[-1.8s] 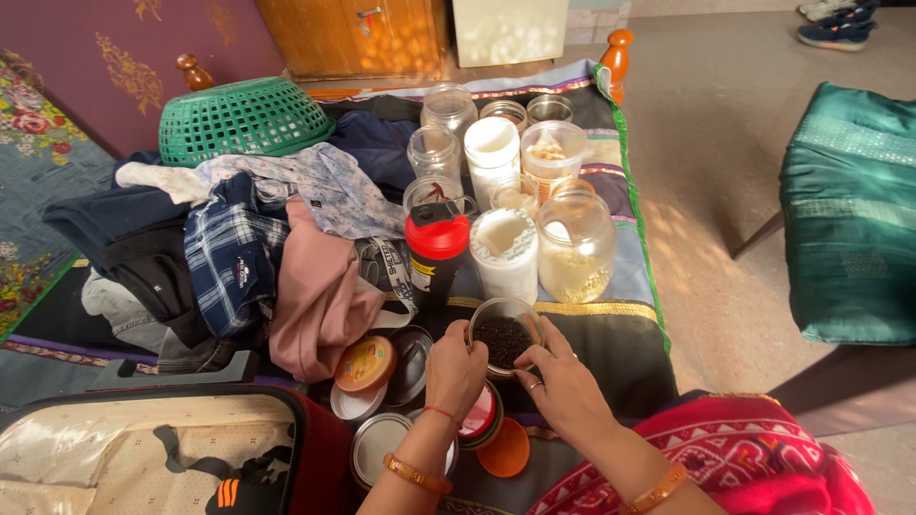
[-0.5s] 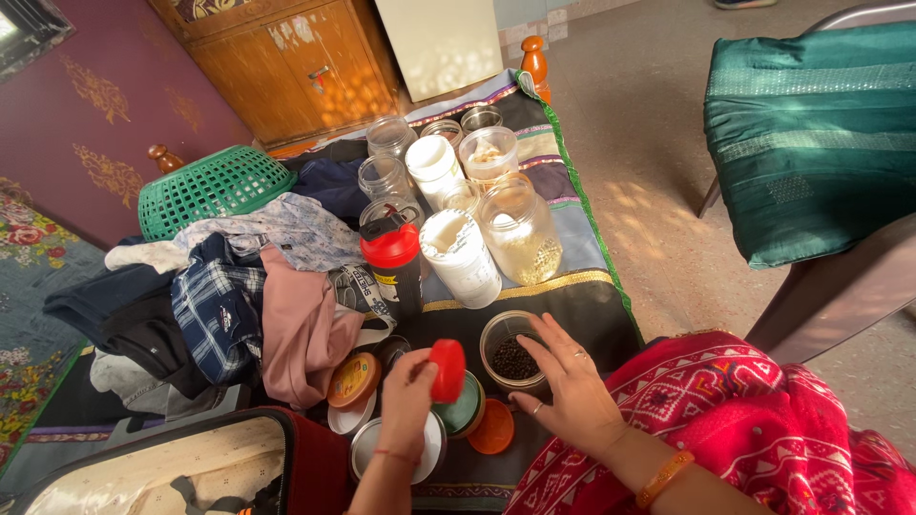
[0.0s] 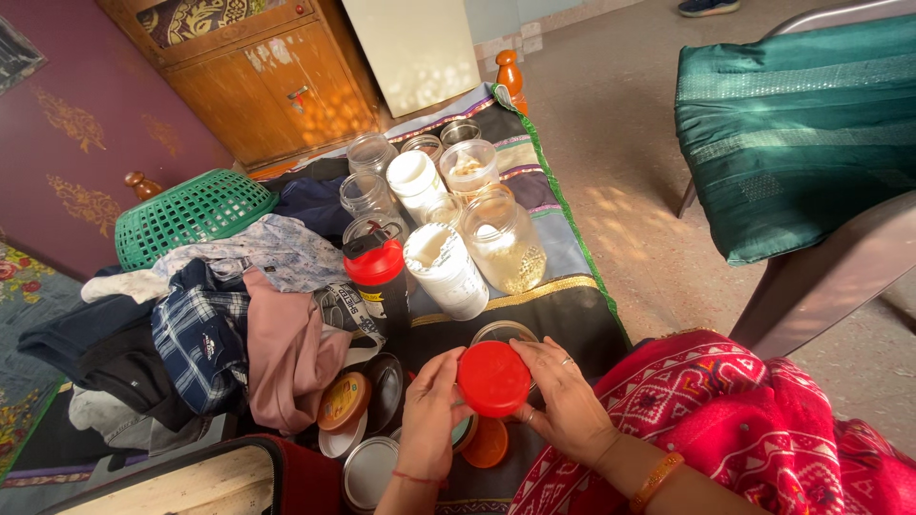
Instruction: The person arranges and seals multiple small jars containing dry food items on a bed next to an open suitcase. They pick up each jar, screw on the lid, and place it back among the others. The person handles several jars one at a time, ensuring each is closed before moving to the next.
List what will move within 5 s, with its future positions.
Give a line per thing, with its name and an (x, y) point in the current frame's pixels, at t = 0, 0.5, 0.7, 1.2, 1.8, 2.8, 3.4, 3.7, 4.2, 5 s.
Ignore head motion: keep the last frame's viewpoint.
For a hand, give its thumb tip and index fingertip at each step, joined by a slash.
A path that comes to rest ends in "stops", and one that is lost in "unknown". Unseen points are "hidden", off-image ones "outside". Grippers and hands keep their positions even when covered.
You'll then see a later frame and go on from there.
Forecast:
clear jar of dark seeds: (507, 348) (514, 374) (514, 378) (501, 368) (506, 366) (506, 366) (499, 400) (499, 403) (474, 376) (474, 376)
plain red lid: (494, 378) (502, 356) (500, 362) (418, 352) (407, 379) stops
red lid with white patch: hidden (411, 392) (411, 392) hidden hidden (396, 382) (490, 363) (503, 361) (431, 383) (423, 389)
green lid: (461, 428) (461, 428) (461, 428) (461, 428) (461, 428) (461, 428) (461, 428) (461, 428) (461, 428) (444, 406)
left hand: (452, 362)/(468, 352) (492, 350)/(480, 332) (495, 355)/(482, 337) (442, 361)/(422, 333) (430, 403)/(426, 392) (390, 390)/(386, 377) (461, 364)/(468, 355) (475, 363)/(478, 352) (429, 404)/(421, 391) (441, 421)/(446, 418)
right hand: (508, 412)/(514, 339) (508, 410)/(526, 326) (508, 409)/(523, 330) (503, 408)/(511, 336) (502, 464)/(486, 454) (497, 452)/(477, 434) (494, 406)/(511, 329) (506, 403)/(520, 328) (473, 462)/(451, 415) (482, 464)/(462, 403)

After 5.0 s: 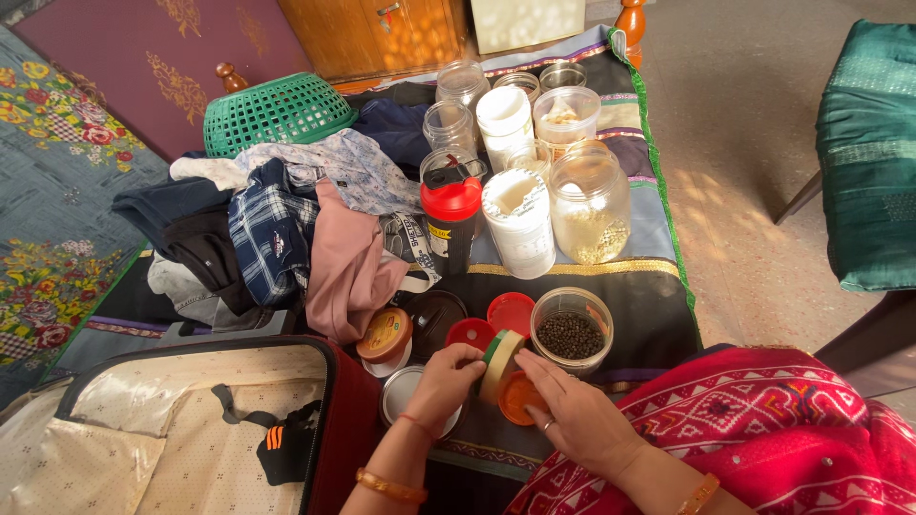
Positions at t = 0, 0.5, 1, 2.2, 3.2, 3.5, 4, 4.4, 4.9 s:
clear jar of dark seeds: (571, 330) (571, 330) (571, 330) (611, 322) (630, 329) (624, 327) (609, 321) (605, 327) (599, 334)
cream lid: (501, 366) (534, 394) (539, 372) (592, 306) (607, 307) (602, 305) (593, 300) (592, 306) (589, 312)
green lid: (492, 352) (504, 384) (511, 426) stops
left hand: (485, 365)/(489, 363) (483, 368)/(497, 365) (486, 335)/(487, 328) (561, 303)/(546, 289) (581, 362)/(596, 273) (612, 340)/(586, 270) (606, 336)/(586, 268) (591, 352)/(602, 283) (589, 357)/(610, 286)
right hand: (527, 415)/(518, 352) (513, 441)/(528, 345) (514, 423)/(549, 325) (563, 352)/(628, 285) (571, 353)/(602, 291) stops

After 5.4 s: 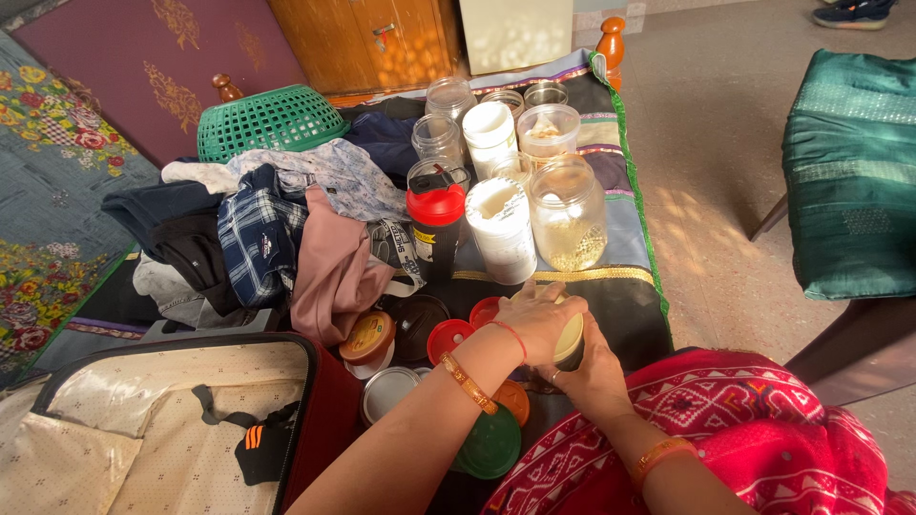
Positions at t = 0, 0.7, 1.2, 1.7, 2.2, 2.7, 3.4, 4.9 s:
clear jar of dark seeds: (558, 348) (556, 345) (555, 342) (556, 342) (556, 340) (556, 341) (561, 344) (567, 315)
cream lid: (554, 328) (553, 319) (552, 318) (552, 316) (552, 316) (553, 317) (555, 321) (620, 304)
left hand: (554, 372)/(582, 304) (573, 361)/(563, 289) (578, 353)/(559, 288) (579, 352)/(557, 284) (578, 352)/(556, 284) (573, 364)/(555, 286) (555, 368)/(564, 291) (557, 311)/(526, 283)
right hand: (538, 368)/(573, 307) (539, 369)/(571, 305) (535, 368)/(569, 305) (536, 367)/(566, 305) (535, 367)/(567, 306) (537, 367)/(571, 303) (543, 368)/(572, 305) (633, 303)/(633, 304)

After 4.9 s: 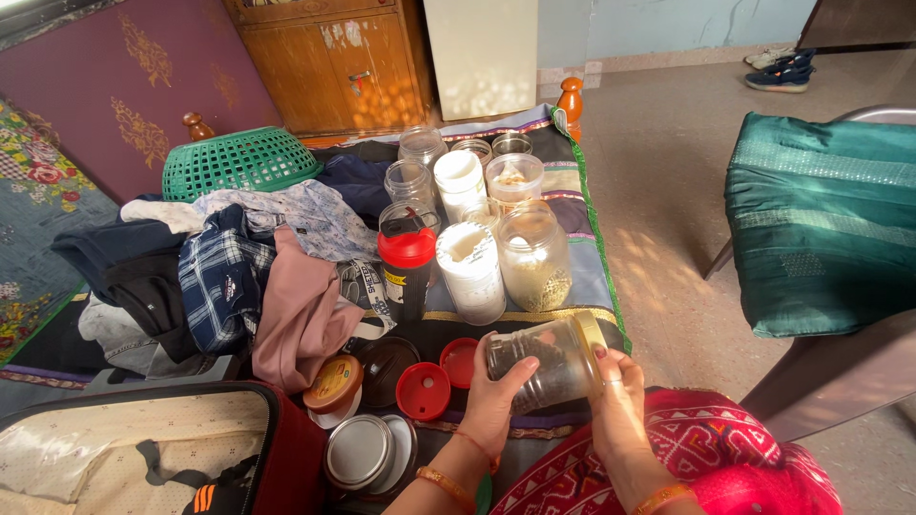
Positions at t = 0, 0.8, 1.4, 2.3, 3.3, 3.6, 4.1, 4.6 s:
clear jar of dark seeds: (541, 363) (540, 373) (541, 384) (464, 330) (420, 333) (420, 339) (441, 320) (441, 320)
cream lid: (591, 352) (585, 351) (542, 361) (470, 349) (418, 319) (418, 324) (441, 307) (441, 307)
white plastic canister: (471, 272) (471, 272) (471, 272) (471, 272) (474, 291) (489, 317) (542, 370) (538, 378)
black shaker bottle with red cap: (406, 267) (406, 267) (406, 267) (406, 267) (406, 267) (406, 267) (406, 267) (439, 259)
left hand: (530, 360)/(500, 332) (521, 360)/(507, 347) (526, 360)/(528, 353) (458, 374)/(437, 332) (414, 342)/(400, 335) (412, 348)/(395, 343) (444, 391)/(436, 380) (488, 278)/(488, 248)
right hand: (603, 351)/(604, 351) (599, 355)/(603, 351) (564, 366)/(594, 346) (496, 363)/(508, 331) (471, 312)/(458, 283) (486, 333)/(470, 321) (537, 381)/(525, 359) (519, 404)/(515, 378)

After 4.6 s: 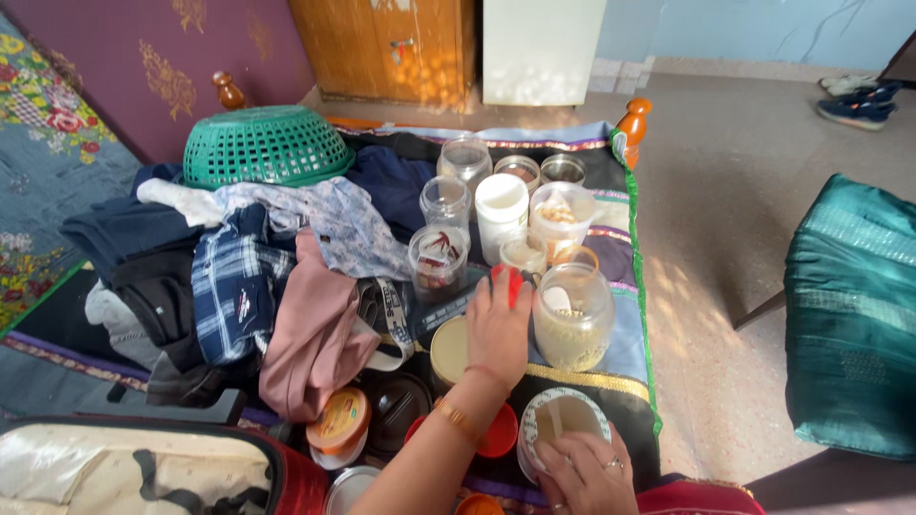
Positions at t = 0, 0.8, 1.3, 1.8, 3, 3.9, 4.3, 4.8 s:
green lid: outside outside outside outside outside (578, 423) (570, 424) (540, 390)
white plastic canister: (563, 436) (565, 439) (564, 437) (572, 439) (575, 439) (565, 451) (562, 456) (531, 425)
black shaker bottle with red cap: (472, 298) (399, 283) (384, 302) (377, 312) stops
left hand: (523, 319)/(528, 286) (418, 302)/(377, 281) (359, 293)/(322, 284) (415, 384)/(402, 356) outside (593, 483)/(590, 450) (584, 476)/(555, 381) (544, 444)/(541, 351)
right hand: (542, 474)/(542, 449) (543, 475)/(546, 450) (539, 471)/(543, 447) (547, 482)/(551, 452) (561, 479)/(593, 416) (568, 476)/(620, 400) (552, 486)/(614, 386) (519, 445)/(553, 364)

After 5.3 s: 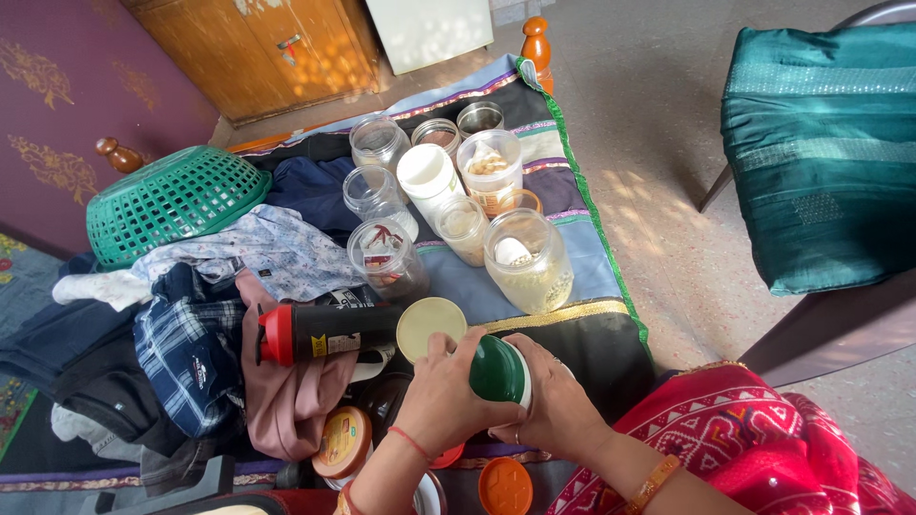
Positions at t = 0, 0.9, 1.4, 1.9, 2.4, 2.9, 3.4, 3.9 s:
left hand: (516, 417)/(489, 333) (503, 437)/(503, 333) (528, 393)/(494, 317) (523, 400)/(503, 325) (520, 418)/(512, 320) (528, 396)/(496, 323) (520, 414)/(514, 330) (538, 379)/(484, 312)

